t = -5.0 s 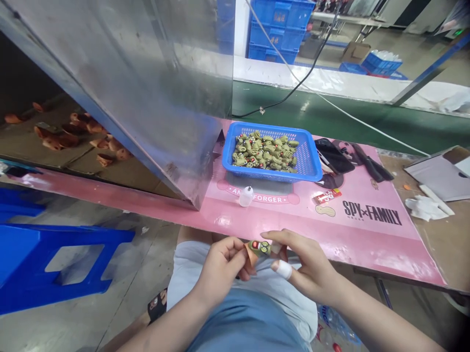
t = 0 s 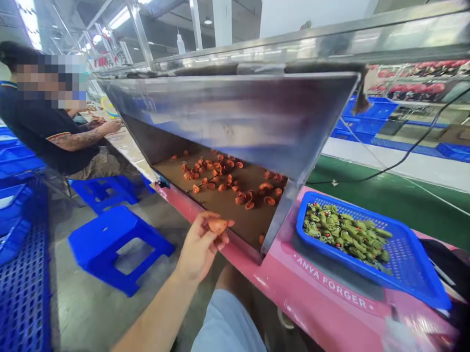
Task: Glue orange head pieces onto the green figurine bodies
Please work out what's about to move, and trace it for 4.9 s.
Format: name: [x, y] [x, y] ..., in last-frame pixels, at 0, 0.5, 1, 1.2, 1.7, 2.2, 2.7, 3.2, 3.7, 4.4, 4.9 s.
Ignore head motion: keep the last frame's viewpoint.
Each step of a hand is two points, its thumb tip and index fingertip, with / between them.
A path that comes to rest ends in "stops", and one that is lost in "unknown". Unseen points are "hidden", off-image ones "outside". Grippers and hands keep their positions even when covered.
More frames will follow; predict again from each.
orange head piece: [217, 226] outside outside outside outside outside outside outside outside outside outside
clear plastic glue bottle: [400, 334] outside outside outside outside outside outside outside outside outside outside
left hand: [221, 226]/[215, 218] outside/[284, 349] outside outside outside outside outside outside outside outside outside/[281, 349]

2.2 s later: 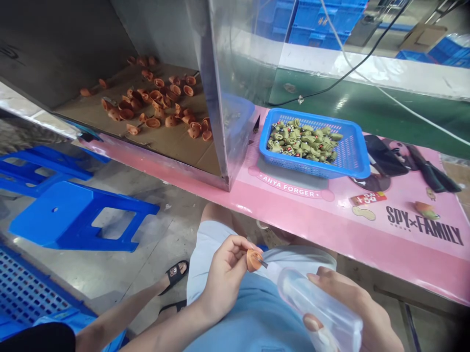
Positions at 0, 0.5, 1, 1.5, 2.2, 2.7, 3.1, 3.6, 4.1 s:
orange head piece: [254, 259] [254, 259] [252, 256] [250, 256] [248, 252] [247, 251] [247, 251] [248, 252] [251, 253]
clear plastic glue bottle: [317, 305] [311, 300] [307, 297] [305, 294] [302, 287] [301, 281] [302, 278] [301, 274] [295, 268]
left hand: [255, 250]/[252, 250] [255, 252]/[252, 250] [254, 250]/[250, 247] [253, 249]/[248, 247] [250, 246]/[245, 243] [247, 246]/[244, 241] [248, 247]/[244, 243] [249, 246]/[245, 243] [252, 246]/[249, 244]
right hand: [316, 312]/[316, 283] [311, 309]/[309, 282] [306, 307]/[305, 282] [307, 302]/[304, 282] [306, 300]/[307, 284] [305, 294]/[308, 282] [303, 290]/[306, 275] [308, 287]/[310, 271] [300, 283]/[304, 269]

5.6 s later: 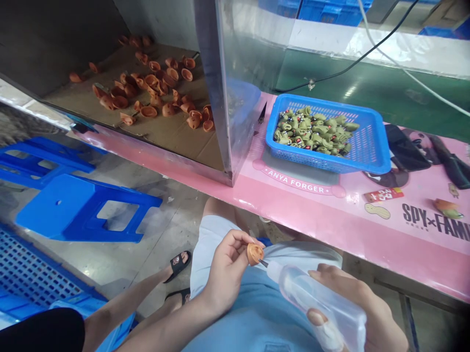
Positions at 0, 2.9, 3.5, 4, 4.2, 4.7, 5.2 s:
orange head piece: [255, 253] hidden [274, 231] stops
clear plastic glue bottle: [320, 302] [285, 176] stops
right hand: [315, 296]/[315, 283] [353, 131]/[343, 125] [317, 242]/[300, 228] [312, 244]/[293, 232] [310, 246]/[290, 232] [309, 246]/[290, 232] [312, 247]/[297, 234]

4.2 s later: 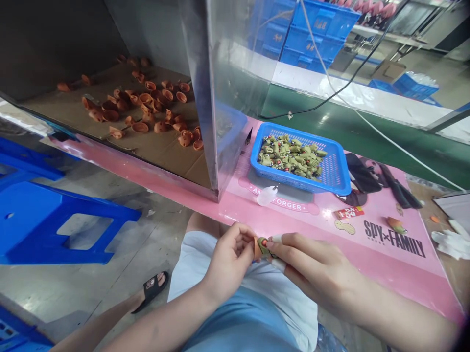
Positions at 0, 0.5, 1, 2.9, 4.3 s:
orange head piece: [257, 247] [259, 249] [257, 250] [256, 274] [254, 249]
green figurine body: [266, 247] [268, 250] [268, 251] [267, 280] [262, 249]
left hand: [259, 242]/[256, 242] [262, 242]/[260, 239] [253, 239]/[260, 262] [252, 282]/[264, 283] [256, 237]/[263, 256]
right hand: [286, 262]/[269, 249] [286, 262]/[269, 249] [288, 262]/[274, 251] [295, 302]/[277, 293] [282, 261]/[265, 250]

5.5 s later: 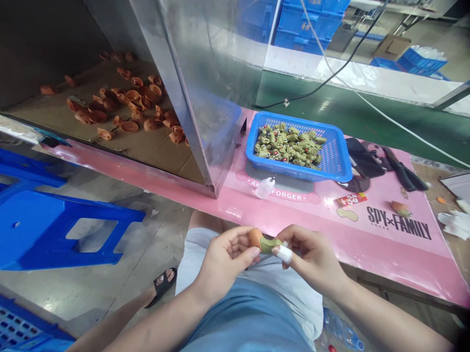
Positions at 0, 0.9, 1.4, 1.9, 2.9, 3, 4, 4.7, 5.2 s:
orange head piece: [255, 238] [257, 240] [261, 239] [265, 237] [258, 223] [255, 224] [280, 234] [248, 231] [191, 236]
green figurine body: [271, 244] [275, 246] [277, 240] [280, 234] [271, 212] [270, 214] [292, 237] [256, 231] [203, 235]
crumpled white tissue: [455, 224] [455, 224] [455, 224] [466, 211] [282, 232] [315, 219] [332, 221] stops
right hand: [272, 253]/[276, 248] [275, 253]/[273, 241] [391, 212]/[384, 199] [459, 215]/[456, 209] [307, 253]/[295, 230] [325, 238]/[314, 217] [314, 247]/[299, 233] unknown

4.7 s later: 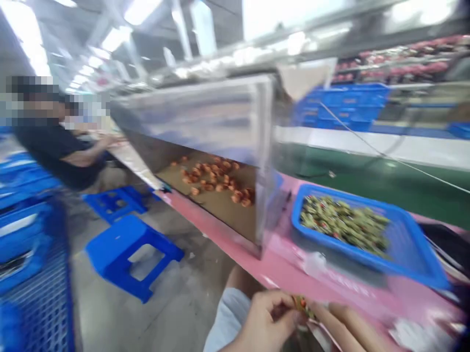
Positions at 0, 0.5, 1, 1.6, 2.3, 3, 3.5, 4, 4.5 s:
orange head piece: [296, 303] [250, 285] [272, 289] [273, 284] [252, 281] [271, 305] [272, 303] [276, 303] [282, 302]
green figurine body: [305, 307] [260, 288] [282, 286] [282, 281] [263, 280] [281, 300] [283, 299] [287, 302] [297, 298]
left hand: [304, 308]/[299, 316] [253, 295]/[254, 303] [275, 293]/[275, 301] [276, 285]/[275, 292] [254, 287]/[258, 291] [274, 307]/[272, 315] [276, 306]/[275, 315] [279, 307]/[277, 317] [279, 314]/[286, 303]

